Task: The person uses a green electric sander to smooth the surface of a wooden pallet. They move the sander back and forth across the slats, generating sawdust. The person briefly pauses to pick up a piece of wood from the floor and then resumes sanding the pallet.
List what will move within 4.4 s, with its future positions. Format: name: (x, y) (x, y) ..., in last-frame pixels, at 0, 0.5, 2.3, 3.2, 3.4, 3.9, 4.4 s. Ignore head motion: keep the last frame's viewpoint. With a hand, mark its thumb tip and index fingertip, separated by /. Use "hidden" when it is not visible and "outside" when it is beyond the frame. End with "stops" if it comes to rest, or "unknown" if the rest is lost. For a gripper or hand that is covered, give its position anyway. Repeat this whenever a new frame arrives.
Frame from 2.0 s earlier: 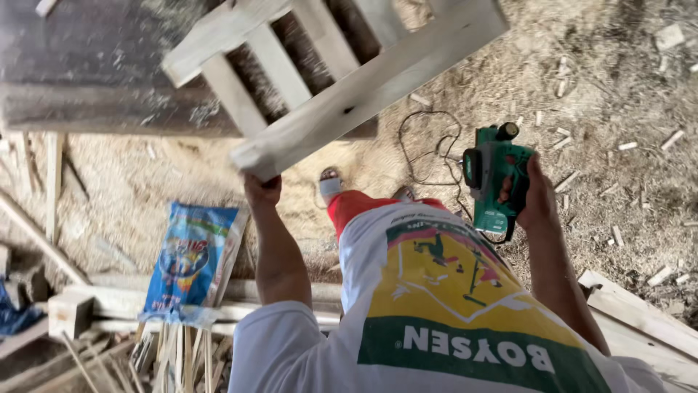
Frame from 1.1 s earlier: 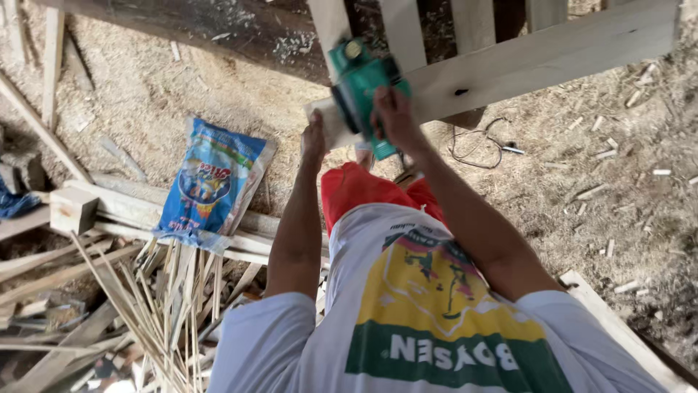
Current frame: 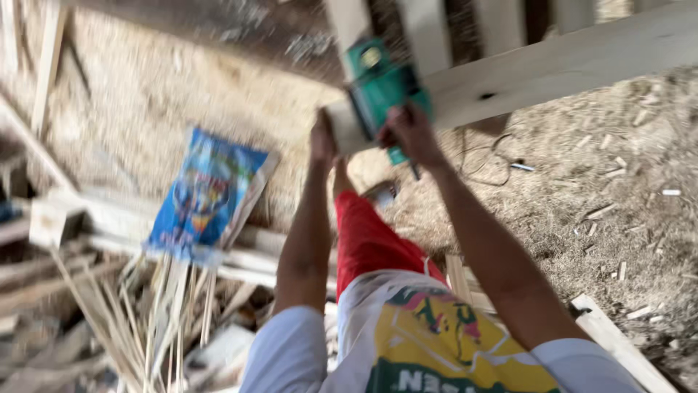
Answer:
green electric sander (planer): (386, 98) (376, 120) hidden (342, 25) (387, 85) (392, 109) (353, 24)
slatted wooden pallet: (502, 46) (496, 55) (504, 48) (501, 45) (501, 48) (501, 48) (494, 34)
left hand: (318, 110)/(338, 113) (320, 104)/(340, 116) (323, 110)/(341, 129) (320, 97)/(313, 96) (357, 76)/(351, 43) (364, 80)/(351, 60) (316, 97)/(324, 106)
right hand: (393, 113)/(389, 117) (389, 121)/(379, 132) unknown

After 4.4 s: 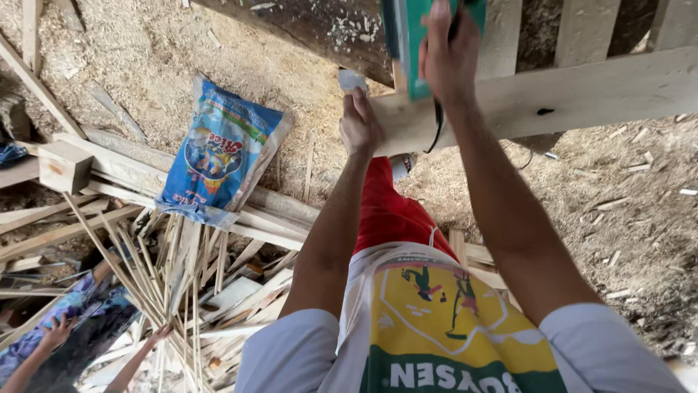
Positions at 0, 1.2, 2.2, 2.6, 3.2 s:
green electric sander (planer): (420, 33) hidden (412, 38) (434, 166) (425, 126)
slatted wooden pallet: (578, 60) (577, 73) (576, 77) (576, 90) (577, 71)
left hand: (355, 92)/(360, 95) (353, 92)/(362, 93) (351, 81)/(350, 79) (415, 139)/(439, 117) (356, 94)/(363, 95)

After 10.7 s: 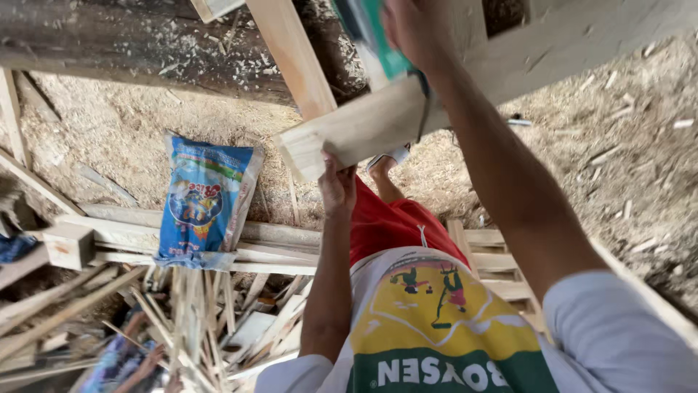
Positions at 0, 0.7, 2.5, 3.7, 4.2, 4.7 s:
green electric sander (planer): (373, 31) (436, 140) hidden (433, 90) (423, 125) (408, 44)
slatted wooden pallet: (471, 44) (415, 77) (412, 76) (413, 23) (413, 50) (407, 89)
left hand: (323, 157)/(334, 150) (258, 157)/(274, 151) (346, 15)/outside (344, 9)/outside (345, 11)/outside (343, 21)/outside
right hand: outside/(397, 11) (450, 171)/(436, 172) unknown

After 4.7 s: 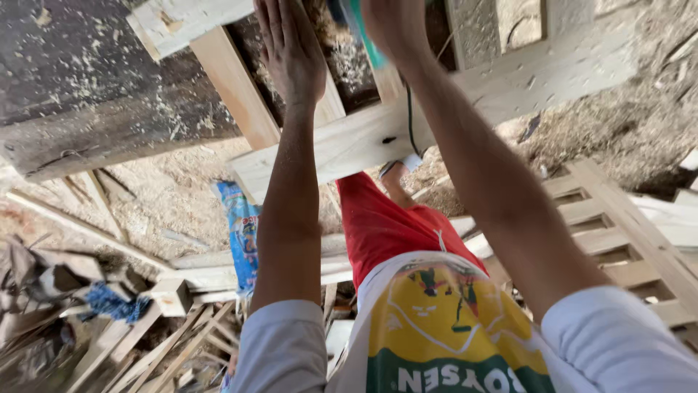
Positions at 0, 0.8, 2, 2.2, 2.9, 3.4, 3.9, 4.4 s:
green electric sander (planer): (360, 22) (389, 49) (353, 42) (368, 45) (380, 43) (390, 59) (368, 58) hidden
slatted wooden pallet: (382, 66) (379, 78) (380, 88) (383, 89) (385, 78) (377, 100) (379, 113) (376, 81)
left hand: (299, 26)/outside (303, 29)/(286, 9) (300, 30)/(276, 6) (302, 31)/(278, 3) (300, 25)/(279, 3) (303, 28)/(293, 13) (312, 87)/(283, 65) (312, 90)/(283, 69)
right hand: outside/(378, 2) (403, 45)/(396, 66) (367, 2)/(369, 32) (379, 14)/(383, 43) outside/(386, 10) (399, 71)/(394, 78) (395, 68)/(388, 74) unknown

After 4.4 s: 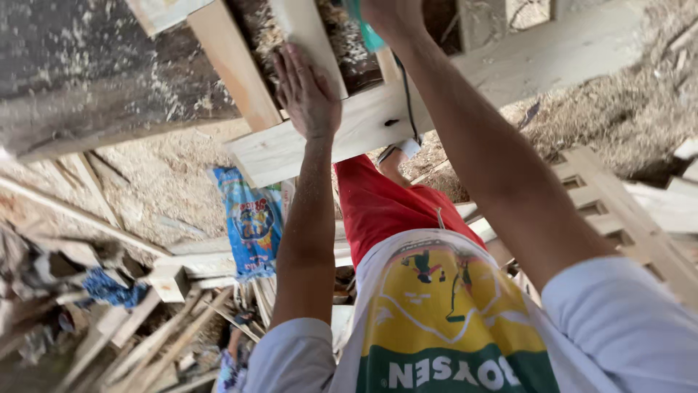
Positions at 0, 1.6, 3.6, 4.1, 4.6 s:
green electric sander (planer): hidden (375, 22) hidden (416, 81) outside
slatted wooden pallet: (384, 60) (387, 57) (384, 63) (382, 7) (384, 41)
left hand: (318, 68)/(289, 45) (315, 61)/(286, 39) (315, 72)/(287, 48) (312, 51)/(283, 27) (316, 62)/(284, 37)

